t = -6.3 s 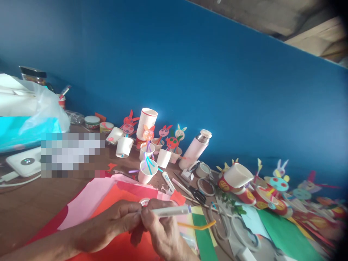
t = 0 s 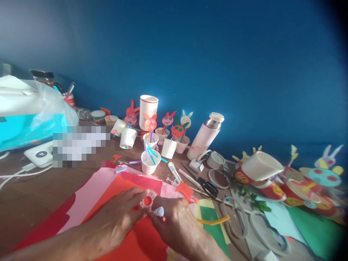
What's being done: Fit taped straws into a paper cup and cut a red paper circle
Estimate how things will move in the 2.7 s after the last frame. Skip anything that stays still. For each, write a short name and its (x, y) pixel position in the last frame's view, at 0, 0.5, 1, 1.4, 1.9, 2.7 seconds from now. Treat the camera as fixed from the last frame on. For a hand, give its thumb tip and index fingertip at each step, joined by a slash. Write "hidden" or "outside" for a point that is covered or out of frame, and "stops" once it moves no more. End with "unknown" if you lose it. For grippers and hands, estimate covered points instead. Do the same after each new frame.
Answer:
white marker pen: (175, 195) (177, 195) (182, 186) (179, 184) (169, 177) (164, 178)
left hand: (133, 214)/(156, 208) (129, 214)/(155, 207) (139, 214)/(154, 210) (131, 217)/(155, 209) (134, 224)/(152, 209) (137, 223)/(149, 211)

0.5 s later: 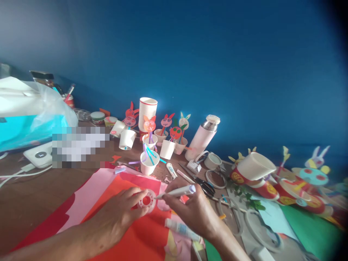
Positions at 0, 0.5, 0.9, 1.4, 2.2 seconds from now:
white marker pen: (175, 193) (180, 184) (177, 183) (167, 176) (162, 177)
left hand: (128, 213)/(153, 206) (139, 212)/(153, 209) (130, 215)/(154, 207) (134, 222)/(151, 208) (136, 222)/(148, 210)
right hand: (166, 194)/(165, 200) (175, 183)/(170, 187) (172, 180)/(173, 188) (167, 174)/(169, 182) (163, 175)/(164, 182)

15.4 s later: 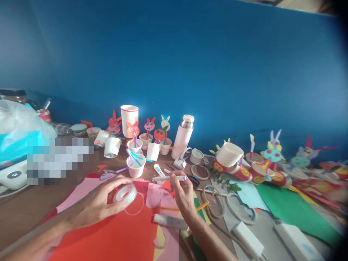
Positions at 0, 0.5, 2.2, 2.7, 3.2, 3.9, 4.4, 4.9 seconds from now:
white marker pen: (170, 178) (169, 179) (173, 166) (174, 172) (174, 174) (177, 171) (175, 169) (168, 173)
small tape roll: (125, 194) (104, 185) hidden (86, 178) stops
left hand: (127, 199)/(132, 182) (98, 190)/(109, 172) unknown
right hand: (171, 174)/(171, 179) (169, 177)/(169, 180) (175, 171)/(174, 169) (178, 178)/(177, 176) (179, 180)/(176, 179) (181, 177)/(180, 176) (177, 177)/(178, 176) (172, 179)/(172, 178)

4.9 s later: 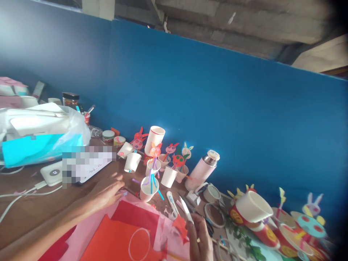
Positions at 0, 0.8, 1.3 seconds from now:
white marker pen: (186, 212) (174, 223) (160, 240)
purple marker cap: hidden (132, 211) (139, 221)
left hand: (126, 190)/(122, 193) (135, 212)/(134, 215) (138, 222)/(138, 224)
right hand: (191, 223)/(189, 219) (180, 233)/(177, 231) (170, 247)/(168, 244)

